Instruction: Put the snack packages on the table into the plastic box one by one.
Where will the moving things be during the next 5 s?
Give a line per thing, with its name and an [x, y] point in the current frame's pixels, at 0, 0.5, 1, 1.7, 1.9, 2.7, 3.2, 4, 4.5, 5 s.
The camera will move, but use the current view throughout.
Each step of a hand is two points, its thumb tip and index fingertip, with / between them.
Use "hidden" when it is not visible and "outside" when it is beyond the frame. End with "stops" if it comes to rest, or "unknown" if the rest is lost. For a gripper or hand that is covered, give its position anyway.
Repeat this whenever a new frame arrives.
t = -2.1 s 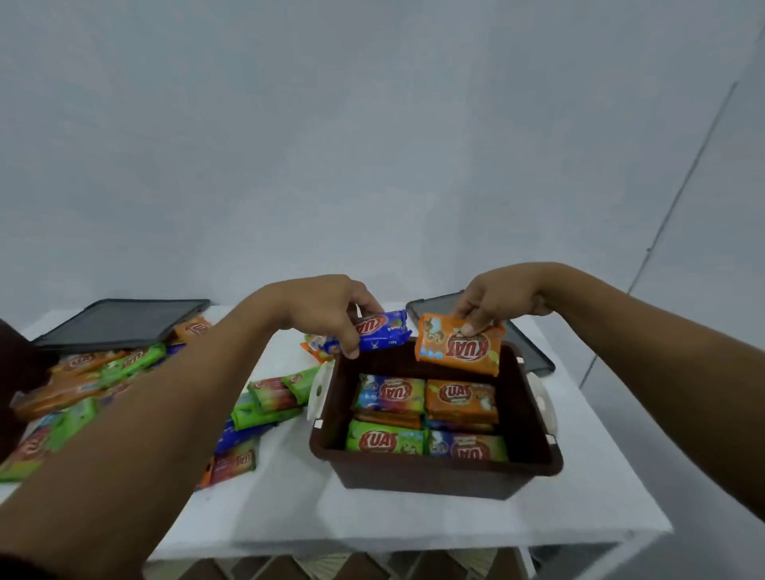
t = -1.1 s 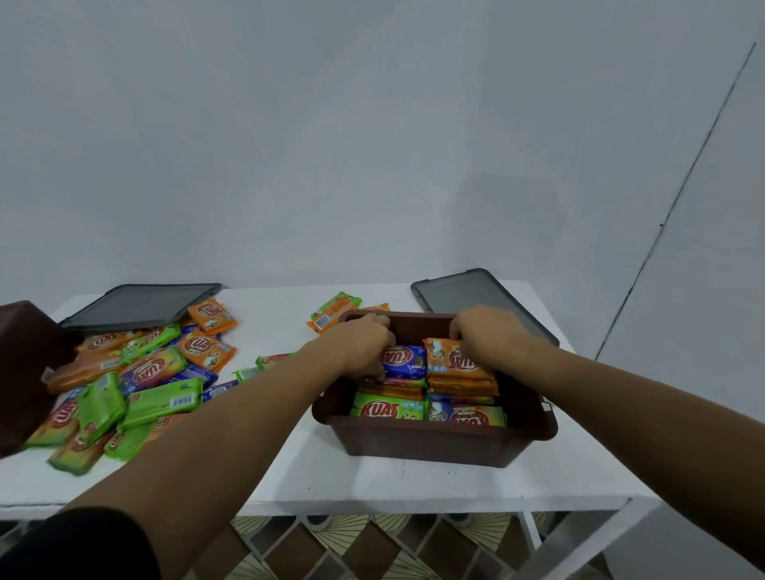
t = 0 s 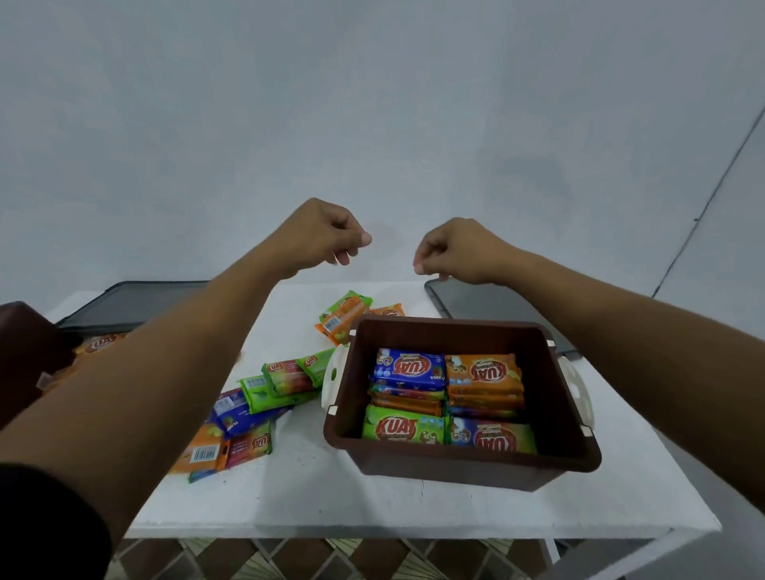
orange snack packet: [342, 319] [342, 319] [345, 315] [350, 277] [398, 350] [409, 418] [412, 424] [404, 426] stops
orange snack packet: [386, 313] [386, 313] [386, 314] [449, 307] [485, 348] [487, 423] [487, 429] [498, 432] stops
green snack packet: [349, 303] [349, 303] [349, 303] [349, 303] [349, 303] [349, 303] [349, 303] [349, 303] [349, 303] [339, 319]
left hand: [366, 239]/[360, 247] [341, 284]/[339, 284] [353, 327]/[335, 322] [369, 273]/[368, 278] [404, 369]/[404, 341] [408, 430]/[402, 422] [419, 429]/[417, 415] [356, 279]/[355, 276] [241, 273]/[237, 277] [234, 309]/[190, 299]
right hand: [417, 268]/[419, 269] [376, 293]/[390, 291] [380, 325]/[394, 317] [455, 326]/[440, 300] [500, 371]/[472, 340] [502, 446]/[483, 411] [494, 443]/[470, 413] [364, 289]/[358, 280] [320, 279]/[339, 281] [307, 301]/[341, 305]

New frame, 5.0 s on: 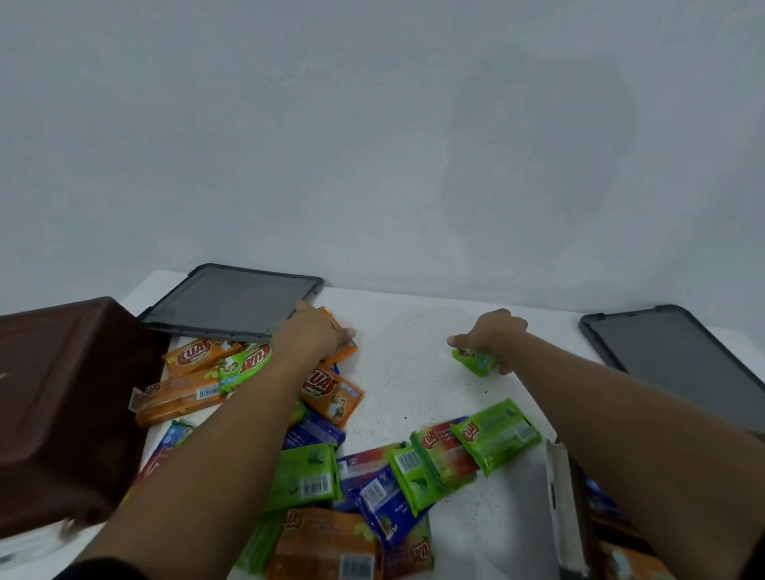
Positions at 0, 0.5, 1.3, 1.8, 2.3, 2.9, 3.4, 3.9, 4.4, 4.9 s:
orange snack packet: [331, 335] [342, 333] [564, 370] [694, 447] [674, 562] outside outside outside outside outside
green snack packet: [477, 358] [474, 344] [704, 386] outside outside outside outside outside outside outside
left hand: [353, 330]/[296, 308] [355, 330]/[339, 329] [565, 365]/[566, 353] [706, 447]/[703, 427] [700, 563]/[699, 539] outside/[669, 549] outside/[674, 572] outside outside/[715, 559] [542, 402]/[537, 404]
right hand: [446, 334]/[484, 341] [457, 355]/[471, 347] [753, 449]/[698, 396] outside outside outside outside outside outside [600, 462]/[596, 465]

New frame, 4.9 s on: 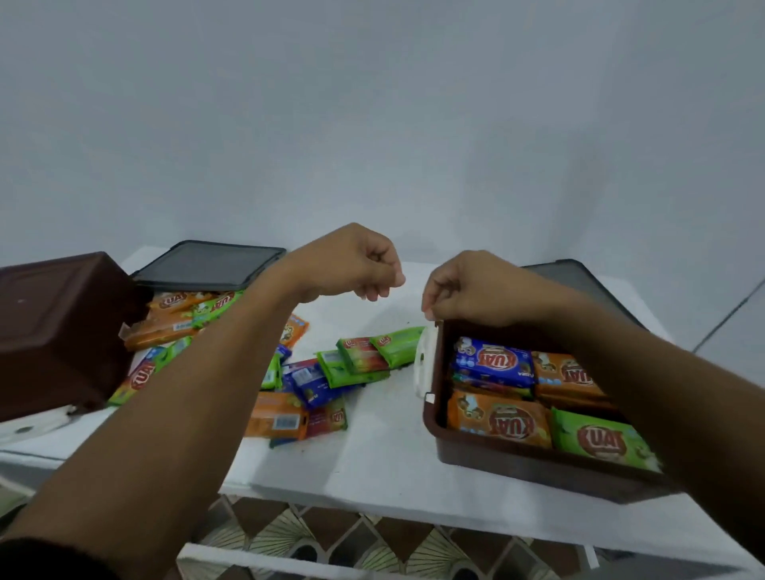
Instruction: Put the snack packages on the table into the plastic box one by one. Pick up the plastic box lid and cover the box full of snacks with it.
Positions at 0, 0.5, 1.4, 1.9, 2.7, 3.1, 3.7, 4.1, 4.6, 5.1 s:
rainbow snack packet: [362, 354] [364, 356] [357, 283] [463, 279] [501, 356] [499, 355] stops
green snack packet: [399, 346] [402, 347] [425, 269] [560, 275] [574, 368] [573, 366] [581, 368] stops
gray plastic lid: [574, 291] [574, 291] [574, 291] [574, 291] [574, 291] [574, 291] [574, 291] [574, 291] [574, 291] [569, 310]
left hand: [396, 279]/[395, 282] [375, 345]/[363, 325] [345, 298]/[346, 279] [457, 276]/[448, 280] [500, 352]/[481, 339] [495, 369]/[495, 338] [511, 282]/[511, 285] [525, 226]/[524, 231] [538, 253]/[542, 256] [536, 256]/[521, 258]
right hand: [429, 312]/[426, 313] [390, 359]/[375, 318] [440, 281]/[431, 266] [572, 273]/[561, 272] [592, 368]/[613, 352] [562, 381]/[548, 343] [580, 323]/[571, 320] [650, 324]/[653, 329] [642, 362]/[653, 363] [643, 362]/[649, 361]

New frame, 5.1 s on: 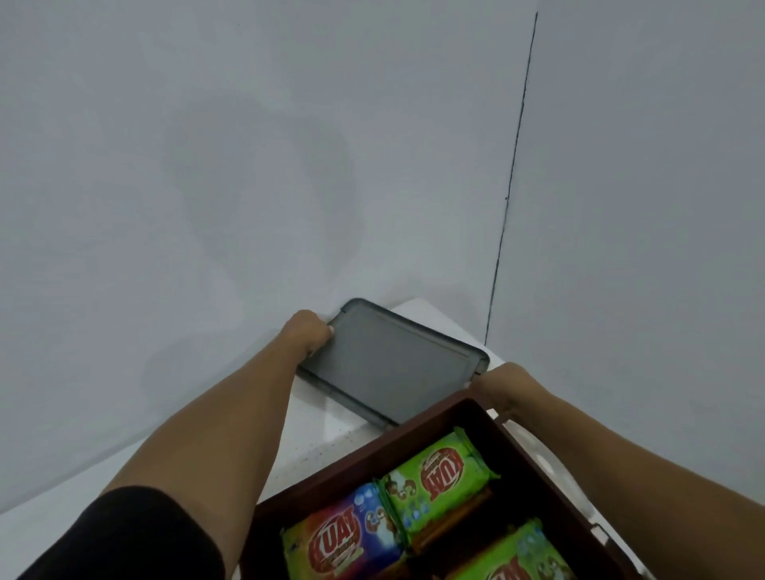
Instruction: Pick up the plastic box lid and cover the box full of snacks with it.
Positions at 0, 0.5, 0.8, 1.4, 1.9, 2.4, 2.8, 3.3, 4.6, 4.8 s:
gray plastic lid: [392, 364] [324, 389] hidden hidden hidden hidden hidden hidden hidden hidden
left hand: [333, 328]/[320, 336] [277, 299]/[276, 300] [210, 342]/[212, 337] [170, 511]/[188, 487] outside outside outside outside outside outside
right hand: [477, 395]/[482, 397] [460, 321]/[462, 314] [435, 309]/[438, 301] [480, 345]/[473, 334] [510, 417]/[497, 396] [532, 478]/[541, 470] [530, 474]/[526, 451] [525, 479]/[536, 482] [532, 479]/[528, 491] [531, 480]/[530, 493]

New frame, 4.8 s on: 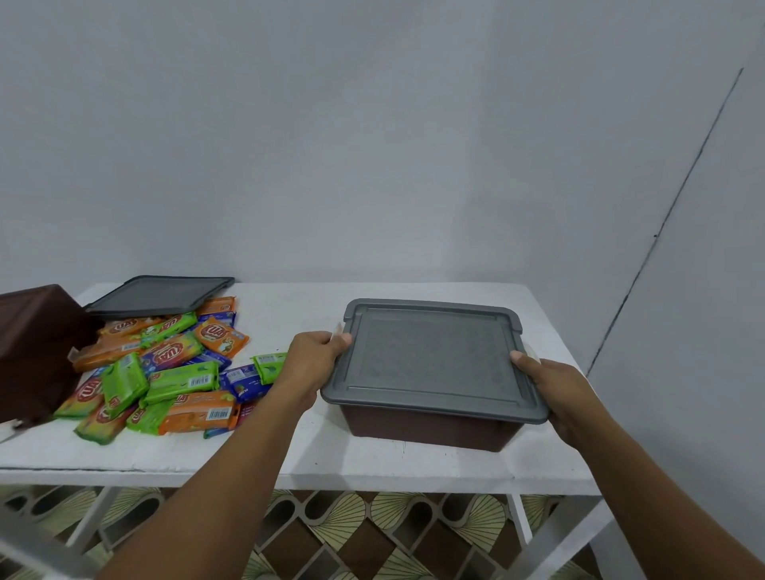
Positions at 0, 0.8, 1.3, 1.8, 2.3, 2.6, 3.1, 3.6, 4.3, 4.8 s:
gray plastic lid: [433, 356] [436, 356] [435, 356] [420, 359] [407, 343] [407, 343] [405, 336] stops
brown plastic box: [430, 420] [430, 420] [431, 424] [413, 427] [408, 423] stops
left hand: [346, 334]/[348, 352] [344, 345]/[311, 339] [390, 395]/[392, 430] [363, 365]/[366, 372] [357, 307]/[358, 321] [355, 296]/[352, 323] [388, 458]/[393, 364] [386, 395]/[390, 370] [388, 409]/[391, 369] [392, 400]/[394, 373]
right hand: [512, 353]/[512, 370] [512, 335]/[540, 320] [459, 296]/[458, 291] [470, 321]/[481, 333] [468, 359]/[461, 370] [462, 361]/[470, 376] [421, 456]/[406, 369] [416, 401]/[402, 368] [411, 406]/[402, 371] [415, 399]/[402, 374]

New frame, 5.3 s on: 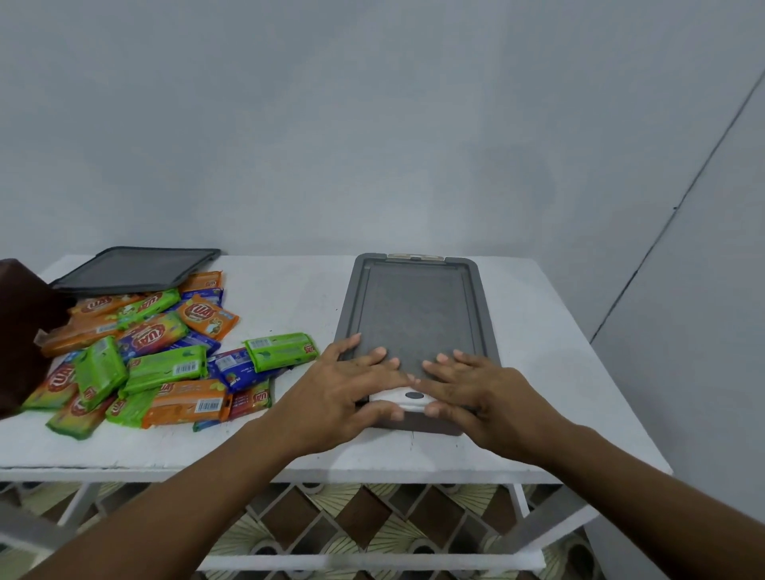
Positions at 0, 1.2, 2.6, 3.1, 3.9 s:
gray plastic lid: [416, 322] [419, 326] [453, 329] [441, 335] [453, 344]
brown plastic box: [415, 419] [421, 420] [442, 402] [449, 409] [442, 432]
left hand: [400, 406]/[407, 369] [372, 418]/[389, 358] [377, 370]/[389, 320] [393, 408]/[393, 359] [381, 420]/[387, 357]
right hand: [431, 400]/[415, 368] [457, 421]/[424, 373] [495, 407]/[490, 342] [513, 390]/[495, 331] [445, 422]/[402, 377]

